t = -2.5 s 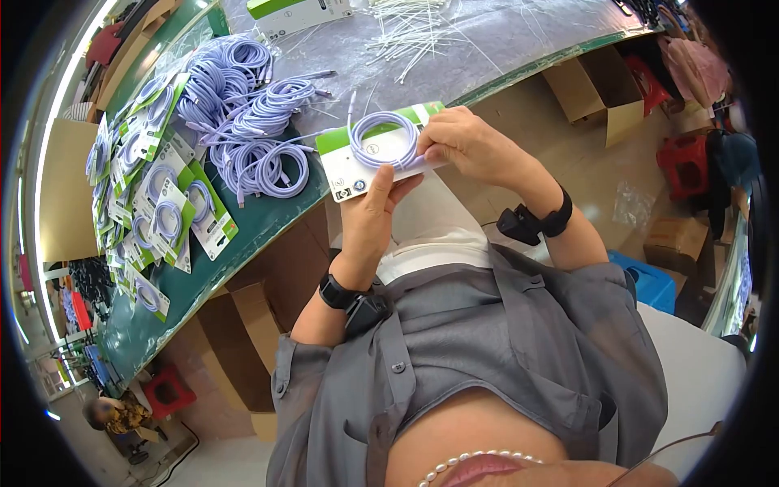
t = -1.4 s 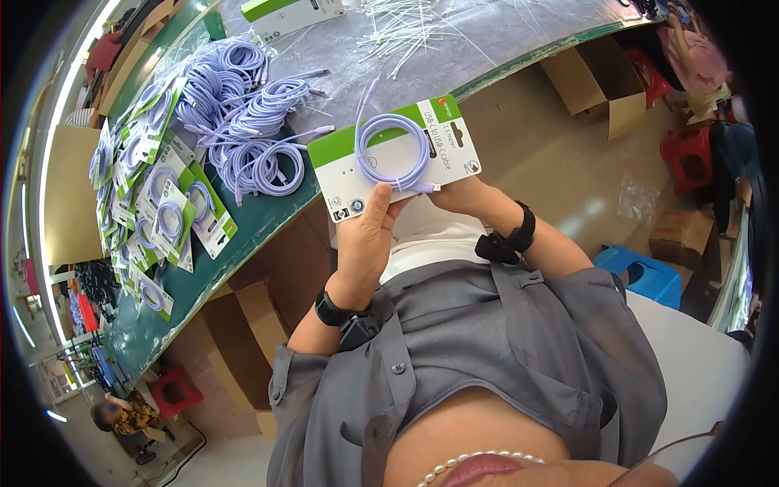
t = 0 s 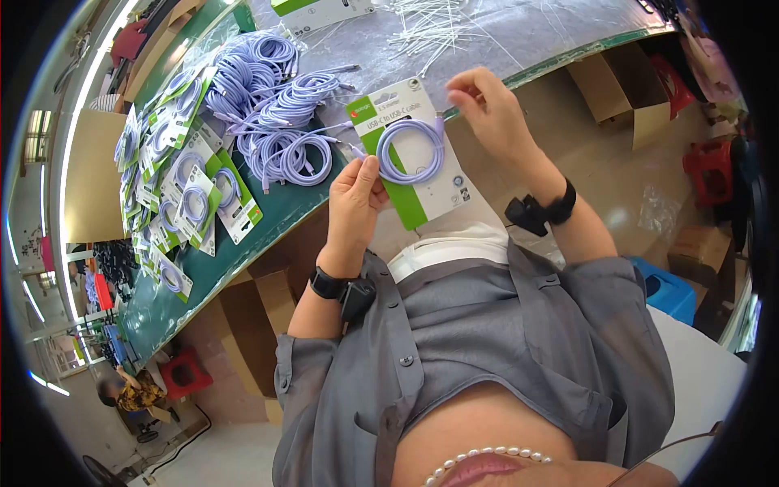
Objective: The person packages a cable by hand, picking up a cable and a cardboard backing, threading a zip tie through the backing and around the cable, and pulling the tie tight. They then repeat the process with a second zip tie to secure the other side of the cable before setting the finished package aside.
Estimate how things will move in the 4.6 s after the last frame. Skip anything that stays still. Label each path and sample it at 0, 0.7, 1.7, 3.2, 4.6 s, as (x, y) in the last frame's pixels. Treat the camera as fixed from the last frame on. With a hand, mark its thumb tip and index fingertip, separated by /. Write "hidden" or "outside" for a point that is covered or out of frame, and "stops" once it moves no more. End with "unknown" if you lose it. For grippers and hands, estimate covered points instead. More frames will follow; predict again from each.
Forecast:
green and white cardboard backing: (408, 152) (407, 153) (402, 143) (399, 134) (386, 95)
coiled lavender cable: (410, 151) (417, 153) (413, 139) (411, 132) (392, 102)
left hand: (371, 163)/(389, 163) (385, 174)/(385, 180) (382, 158)/(399, 143) (405, 169)/(407, 155) (410, 126)/(397, 136)
right hand: (441, 116)/(443, 109) (422, 183)/(421, 169) (427, 169)/(424, 159) (435, 159)/(436, 148) (413, 126)/(412, 119)

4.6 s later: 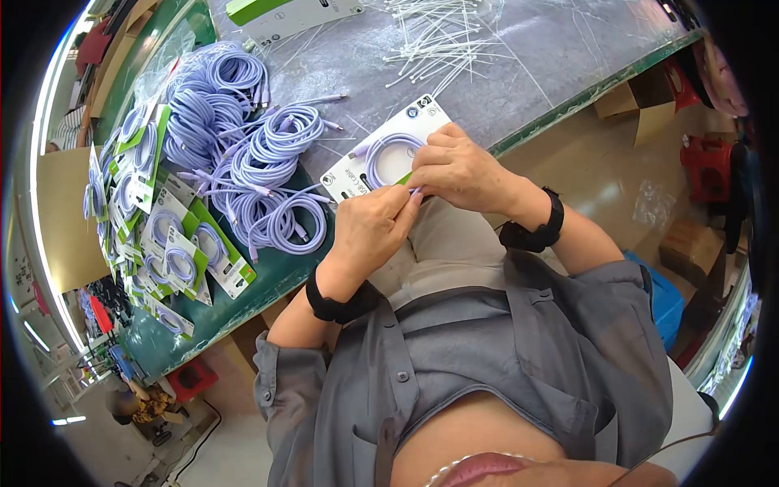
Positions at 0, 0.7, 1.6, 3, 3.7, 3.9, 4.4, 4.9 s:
green and white cardboard backing: (387, 152) (380, 159) (386, 212) (390, 181) (328, 196) (336, 195) (323, 175) (323, 179)
coiled lavender cable: (396, 162) (395, 152) (409, 202) (405, 172) (333, 192) (343, 189) (320, 171) (318, 175)
white zip tie: hidden (379, 124) (385, 175) (380, 146) hidden hidden hidden hidden
left hand: (419, 198)/(403, 208) (433, 268)/(423, 238) (403, 241)/(397, 212) (391, 213)/(378, 183) (324, 234)/(313, 212) (331, 232)/(320, 210) (309, 222)/(306, 195) (306, 223)/(305, 195)
right hand: (422, 194)/(422, 187) (424, 185)/(423, 178) (448, 226)/(430, 228) (503, 106)/(509, 71) (485, 42)/(479, 43) (472, 52)/(470, 53) (480, 71)/(477, 60) (463, 84)/(458, 74)

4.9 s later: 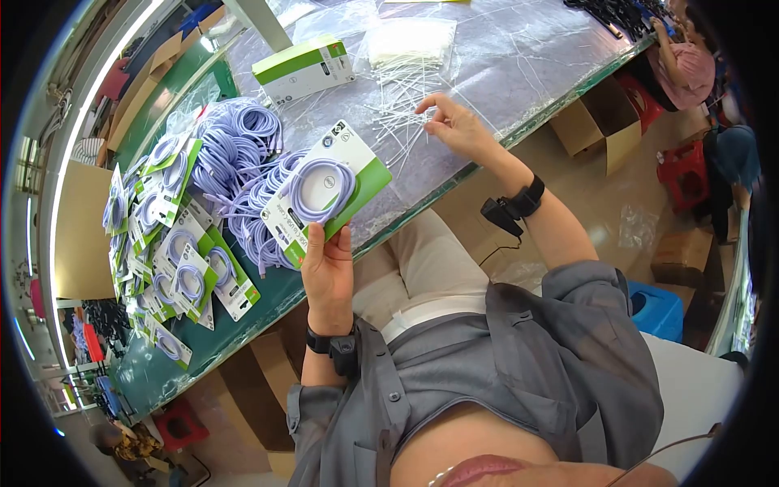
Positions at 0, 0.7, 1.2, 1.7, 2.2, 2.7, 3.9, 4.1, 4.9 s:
green and white cardboard backing: (326, 194) (318, 154) (323, 152) (342, 155) (356, 181) (351, 202) (431, 251) (436, 260) (452, 259)
coiled lavender cable: (323, 190) (307, 163) (312, 166) (331, 167) (359, 177) (371, 196) hidden hidden hidden
white zip tie: hidden hidden hidden hidden (335, 156) (339, 178) (438, 242) (444, 253) (464, 256)
white zip tie: (416, 122) (368, 180) (344, 196) (361, 211) (377, 225) (373, 256) (375, 233) (379, 242) (406, 246)
left hand: (312, 225)/(312, 207) (299, 200)/(317, 179) (304, 201)/(322, 175) (321, 203)/(347, 185) (347, 215)/(357, 195) (365, 241)/(347, 213) (398, 272)/(398, 257) (407, 274)/(408, 259) (417, 278)/(421, 270)
right hand: (426, 126)/(422, 119) (382, 181)/(381, 177) (367, 192)/(365, 190) (365, 193)/(361, 188) (399, 201)/(396, 180) (398, 243)/(387, 240) (404, 236)/(395, 218) (415, 224)/(385, 214) (395, 240)/(374, 243)

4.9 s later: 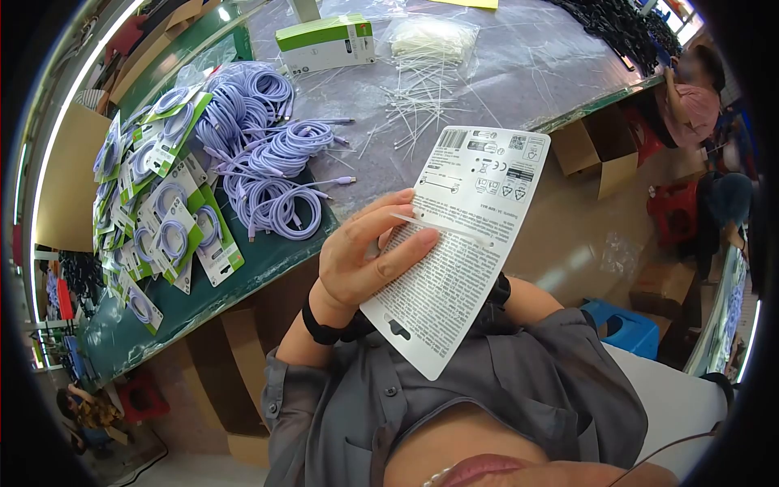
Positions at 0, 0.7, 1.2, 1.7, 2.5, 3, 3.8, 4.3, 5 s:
green and white cardboard backing: (456, 237) (450, 232) (464, 246) (389, 193) (435, 225) (450, 232) (450, 234) stops
white zip tie: (469, 236) (460, 219) (481, 251) hidden hidden (467, 235) stops
white zip tie: (411, 219) (410, 184) (407, 219) (405, 256) (375, 195) (425, 242) (427, 240) (424, 238) (422, 230)
left hand: (424, 248)/(436, 233) (430, 246)/(440, 223) (435, 251)/(453, 241) (399, 220)/(390, 197) (420, 241)/(417, 220) (423, 247)/(435, 236) stops
right hand: (397, 217)/(375, 217) (461, 233)/(449, 202) (449, 227)/(442, 202) (441, 221)/(445, 208) (432, 228)/(431, 205) (431, 245)/(432, 212) (432, 260)/(436, 225) stops

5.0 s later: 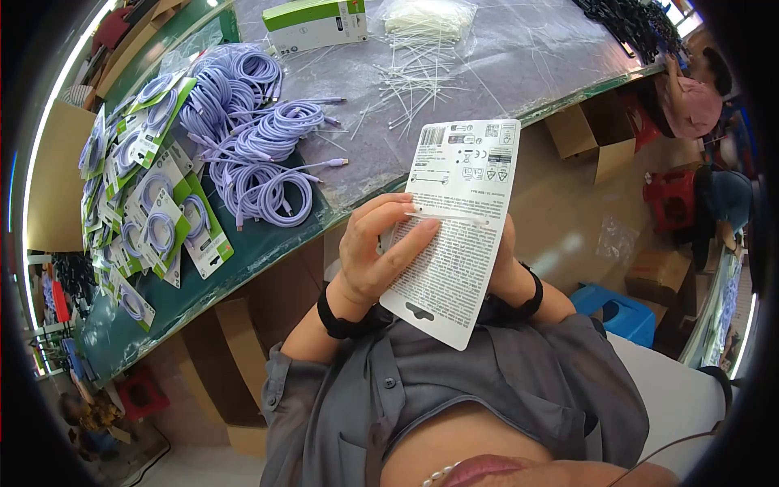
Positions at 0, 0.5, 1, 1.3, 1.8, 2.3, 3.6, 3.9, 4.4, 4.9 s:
green and white cardboard backing: (452, 225) (461, 225) (446, 226) (404, 169) (411, 181) (404, 181) (370, 178) (376, 170) stops
coiled lavender cable: hidden hidden hidden (417, 174) (422, 180) (412, 183) (396, 188) (394, 186) (388, 176) (394, 181)
white zip tie: (469, 220) (480, 230) (425, 173) (391, 141) (409, 146) (407, 150) (404, 164) hidden hidden hidden
white zip tie: (421, 215) (427, 218) (419, 215) (415, 214) (420, 215) (405, 214) (376, 204) hidden hidden hidden
left hand: (425, 238)/(437, 222) (428, 236)/(447, 229) (419, 234)/(423, 213) (393, 213)/(397, 185) (394, 214)/(400, 190) (401, 220)/(402, 196) (382, 205)/(370, 189) (382, 197)/(370, 179) (381, 198)/(383, 179) (387, 205)/(384, 187)
right hand: (434, 242)/(433, 207) (473, 202)/(436, 195) (444, 219)/(446, 190) (435, 191)/(432, 173) (406, 204)/(404, 181) (416, 199)/(416, 173) (414, 186)/(425, 159) (416, 177)/(426, 152) (409, 197)/(424, 165) (407, 216)/(415, 211)

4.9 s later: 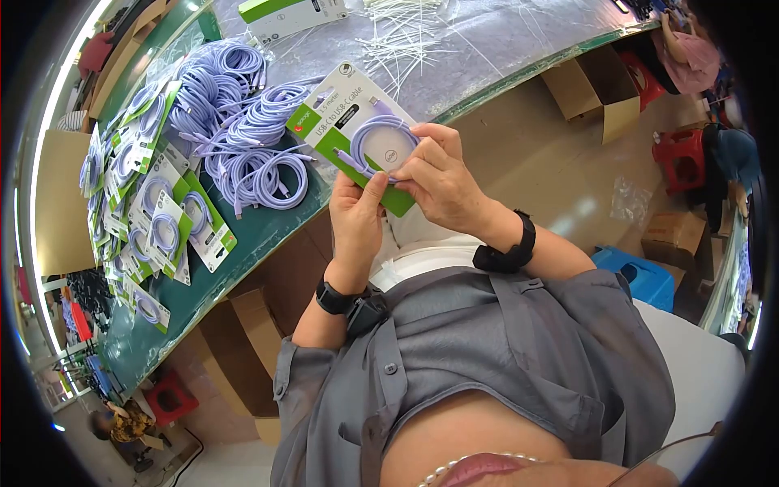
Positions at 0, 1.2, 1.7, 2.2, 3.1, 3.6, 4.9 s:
green and white cardboard backing: (358, 136) (318, 160) (326, 131) (304, 130) (254, 130) (271, 122) (320, 95)
coiled lavender cable: (383, 149) (325, 171) (332, 140) hidden hidden hidden (341, 110)
white zip tie: hidden hidden (338, 115) (314, 109) (261, 98) (288, 93) (356, 79)
white zip tie: hidden (404, 49) (425, 41) (392, 72) (301, 146) (307, 143) (390, 120)
left hand: (379, 173)/(375, 156) (327, 193)/(316, 172) (338, 169)/(328, 142) unknown
right hand: (402, 182)/(408, 177) (424, 44)/(419, 41) (449, 36)/(448, 34) (414, 72)/(414, 71) (339, 128)/(342, 125) (337, 134)/(336, 129) (388, 128)/(389, 86)

